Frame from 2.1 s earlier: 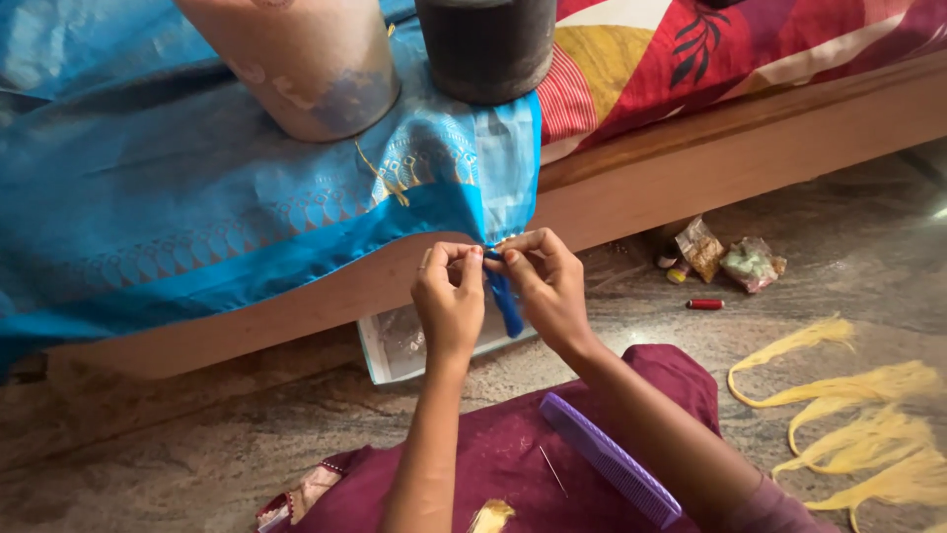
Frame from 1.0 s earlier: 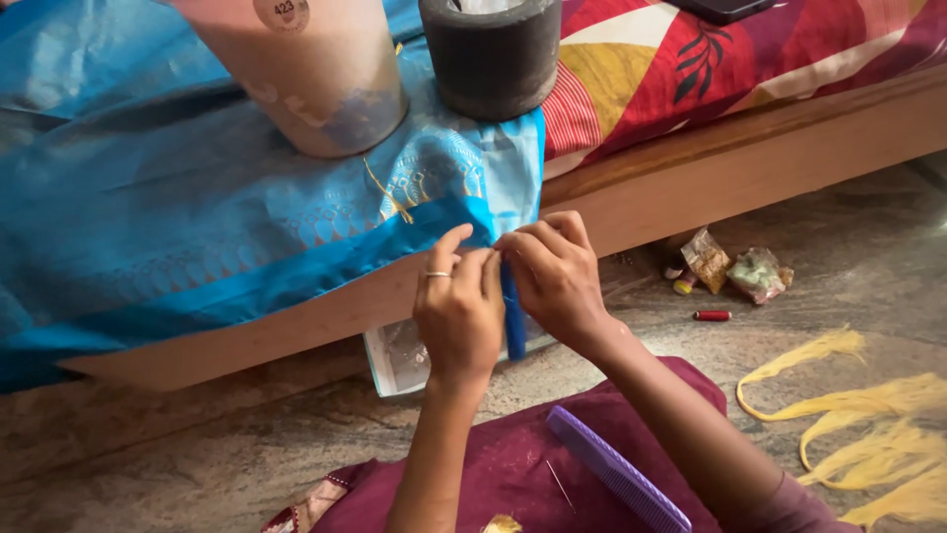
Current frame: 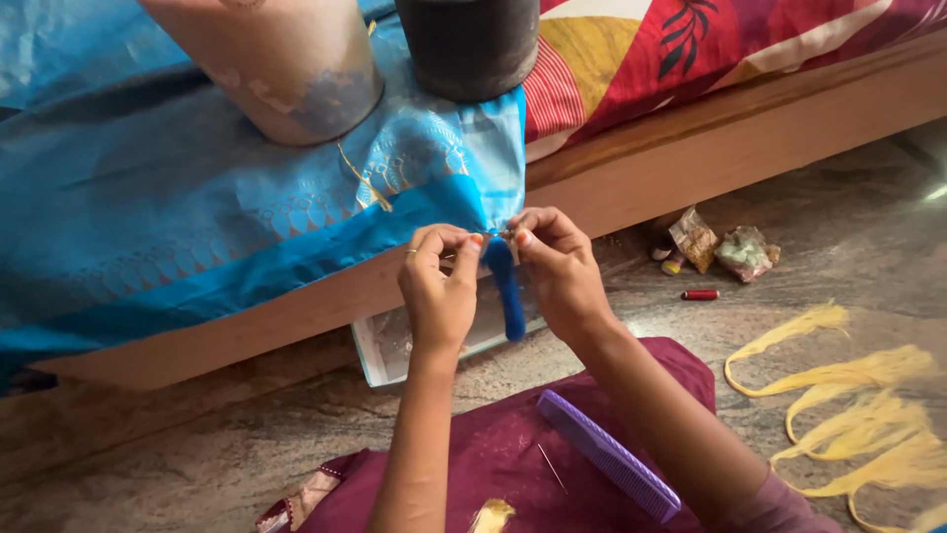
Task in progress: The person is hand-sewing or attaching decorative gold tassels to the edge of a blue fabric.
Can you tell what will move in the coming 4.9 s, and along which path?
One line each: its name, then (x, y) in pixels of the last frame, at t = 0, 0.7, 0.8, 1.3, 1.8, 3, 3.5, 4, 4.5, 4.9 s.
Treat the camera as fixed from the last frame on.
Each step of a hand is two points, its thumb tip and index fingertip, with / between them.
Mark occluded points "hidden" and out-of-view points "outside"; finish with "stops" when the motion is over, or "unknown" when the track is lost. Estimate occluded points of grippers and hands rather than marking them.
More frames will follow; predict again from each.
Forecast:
blue thread bundle: (507, 292) (504, 291) (503, 293) (491, 284) (500, 281) (494, 304) (481, 315) (480, 312) (473, 269) (473, 269)
black-handled scissors: hidden hidden hidden outside outside (603, 378) (581, 374) (572, 369) (596, 363) (600, 376)
blue silk fabric with gold border: (244, 195) (253, 191) (252, 193) (264, 181) (325, 185) (274, 204) (229, 213) (231, 216) (255, 192) (255, 192)
left hand: (476, 236)/(473, 244) (478, 195)/(487, 233) (476, 194)/(480, 234) (475, 233)/(476, 212) (473, 231)/(458, 239) (457, 257)/(461, 254) (453, 265)/(456, 263) (449, 263)/(454, 261) (422, 269)/(417, 267) (441, 231)/(435, 231)
right hand: (512, 238)/(513, 235) (507, 211)/(507, 213) (505, 211)/(507, 211) (522, 343)/(526, 340) outside (607, 393)/(623, 406) (602, 372)/(619, 391) (586, 377)/(604, 387) (609, 385)/(621, 395) (620, 402)/(635, 410)

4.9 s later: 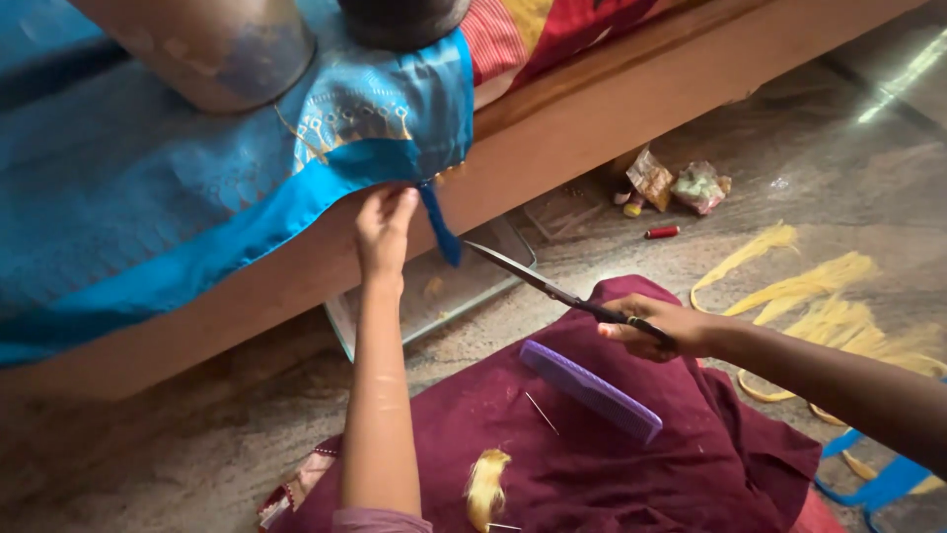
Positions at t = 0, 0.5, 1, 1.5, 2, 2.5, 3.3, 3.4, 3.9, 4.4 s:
blue thread bundle: (440, 225) (463, 251) (466, 266) (462, 272) stops
black-handled scissors: (577, 302) (590, 284) (600, 238) (577, 210) (547, 202) (549, 209) (549, 207) (548, 206) (549, 209) (579, 225)
blue silk fabric with gold border: (215, 178) (228, 186) (237, 188) (237, 177) (211, 171) (226, 172) (219, 174) (221, 173) (223, 175) (231, 172)
left hand: (405, 195)/(399, 197) (435, 202)/(438, 203) (450, 205)/(463, 214) (449, 213)/(465, 216) (442, 214)/(460, 213) (447, 217)/(463, 218) (447, 218)/(464, 220) (447, 218)/(464, 219) (448, 218)/(464, 220) (435, 226)/(449, 229)
right hand: (601, 330)/(616, 336) (614, 315)/(629, 320) (631, 284)/(666, 263) (622, 260)/(654, 220) (589, 242)/(623, 208) (594, 249)/(632, 213) (597, 254)/(633, 211) (597, 252)/(634, 210) (599, 255)/(632, 215) (620, 273)/(617, 236)

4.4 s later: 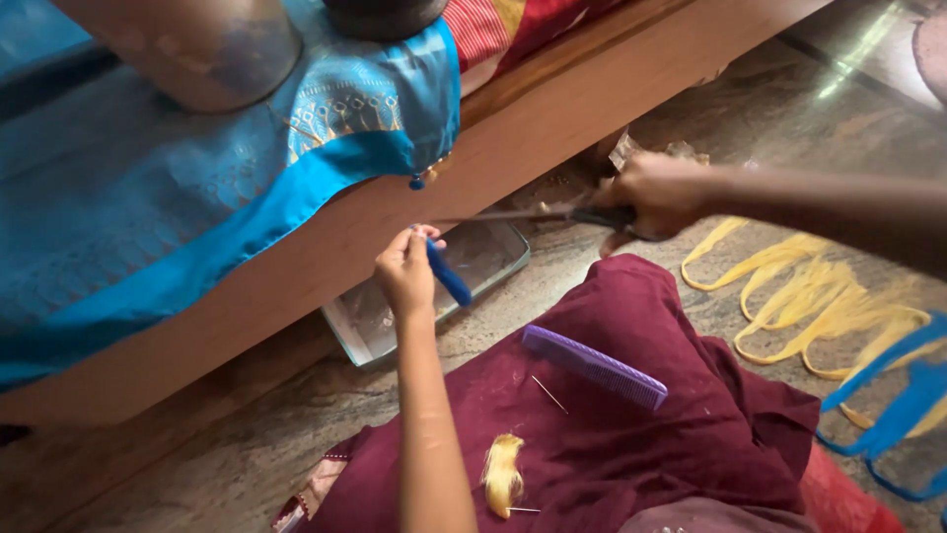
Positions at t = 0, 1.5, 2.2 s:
blue thread bundle: (447, 272) (508, 382) (507, 376)
blue silk fabric with gold border: (200, 178) (200, 178) (185, 196)
left hand: (418, 227)/(432, 229) (375, 305)/(373, 299) (394, 199)/(400, 190)
right hand: (605, 261)/(600, 225) (575, 429)/(550, 408) (559, 415)/(559, 419)

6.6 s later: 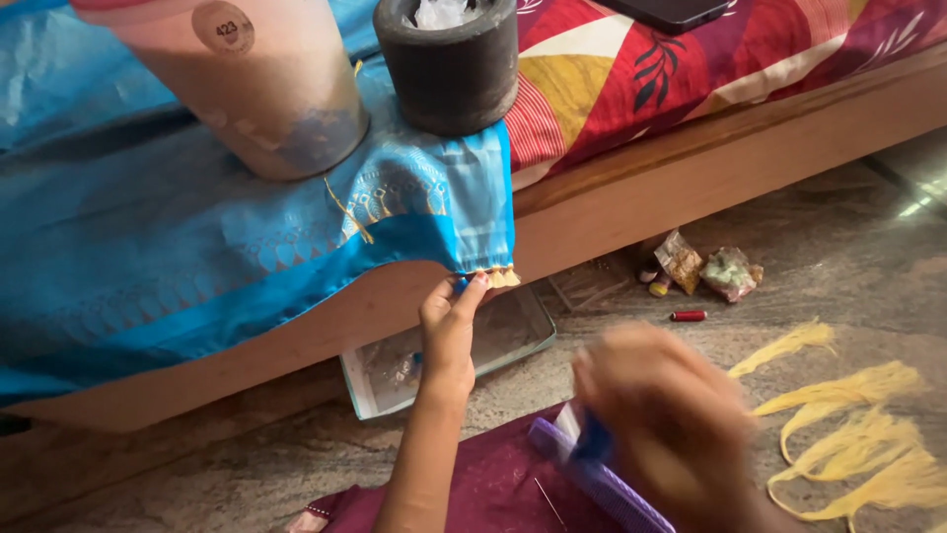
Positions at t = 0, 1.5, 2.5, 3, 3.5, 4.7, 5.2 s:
blue thread bundle: (592, 440) (550, 312) (561, 308) (562, 318) (577, 312) (594, 304) (602, 299)
blue silk fabric with gold border: (244, 230) (245, 234) (255, 230) (262, 230) (250, 235) (280, 212) (275, 219)
left hand: (481, 278)/(486, 270) (507, 279)/(508, 271) (450, 286)/(491, 266) (433, 285)/(462, 267) (474, 280)/(479, 279) (519, 263)/(525, 252) (457, 249)/(488, 239)
right hand: (601, 417)/(598, 395) (535, 258)/(529, 265) (533, 263)/(531, 268) (537, 260)/(533, 266) (532, 263)/(528, 266) (560, 247)/(555, 257) (563, 244)/(559, 254)

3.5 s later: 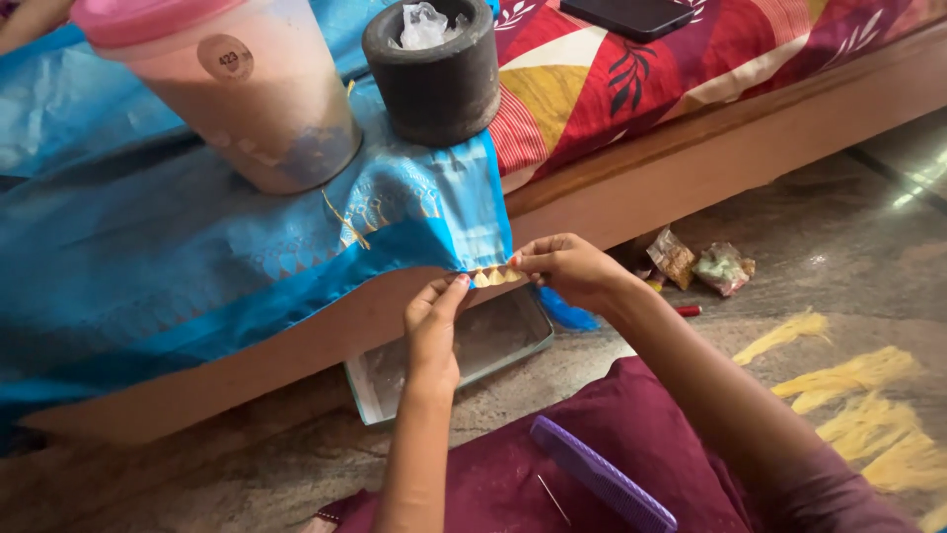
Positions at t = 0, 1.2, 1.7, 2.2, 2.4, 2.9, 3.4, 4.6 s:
blue thread bundle: (562, 308) (578, 299) (585, 293) (584, 287) (573, 292) (572, 298) (557, 351) (669, 329)
purple comb: (604, 474) (604, 474) (604, 474) (604, 474) (604, 474) (604, 474) (604, 474) (783, 344)
blue silk fabric with gold border: (244, 244) (271, 222) (267, 228) (264, 235) (260, 237) (254, 227) (362, 197) (362, 197)
left hand: (461, 280)/(467, 279) (504, 262)/(510, 252) (442, 250)/(472, 240) (470, 257)/(473, 254) (459, 252)/(471, 248) (464, 264)/(479, 262) (551, 285)/(562, 277) (657, 267)/(672, 270)
right hand: (517, 262)/(513, 265) (543, 246)/(539, 255) (545, 242)/(542, 252) (548, 240)/(546, 247) (546, 243)/(542, 248) (556, 251)/(551, 249) (570, 282)/(558, 268) (760, 410)/(750, 411)

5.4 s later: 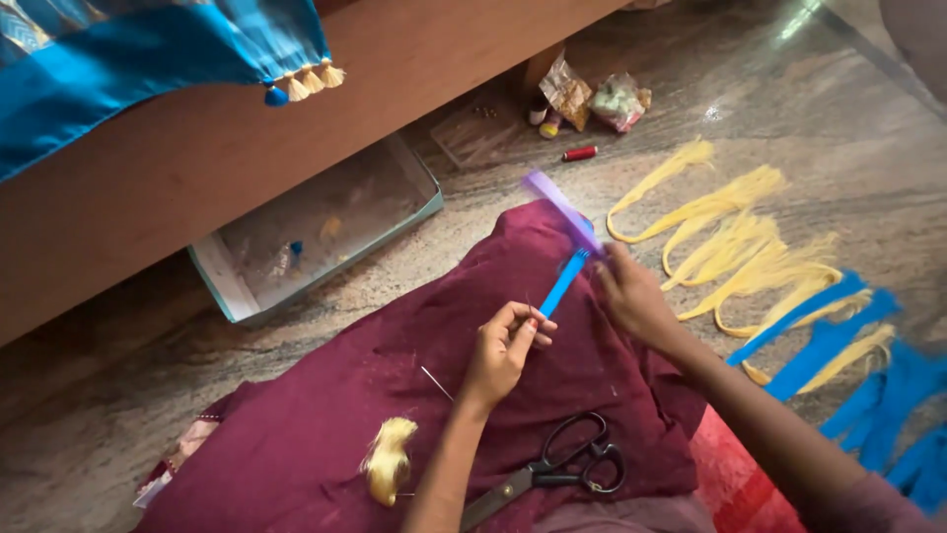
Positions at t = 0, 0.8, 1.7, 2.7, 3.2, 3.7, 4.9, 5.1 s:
blue thread bundle: (565, 278) (561, 293) (549, 301) (539, 297) (522, 303) (520, 303) (518, 306) (520, 313)
purple comb: (565, 213) (588, 215) (585, 197) (503, 319) (573, 228) (536, 216) (551, 245) (615, 228)
left hand: (533, 319)/(543, 318) (517, 330)/(525, 329) (491, 340)/(493, 327) (479, 350)/(474, 349) (473, 346)/(473, 342) (469, 347)/(470, 342) (467, 353)/(467, 349) (465, 332)/(469, 328)
right hand: (591, 283)/(587, 263) (622, 282)/(621, 273) (590, 275)/(580, 261) (589, 333)/(570, 313) (589, 286)/(596, 266) (581, 269)/(573, 253) (605, 297)/(593, 270) (628, 273)/(633, 251)

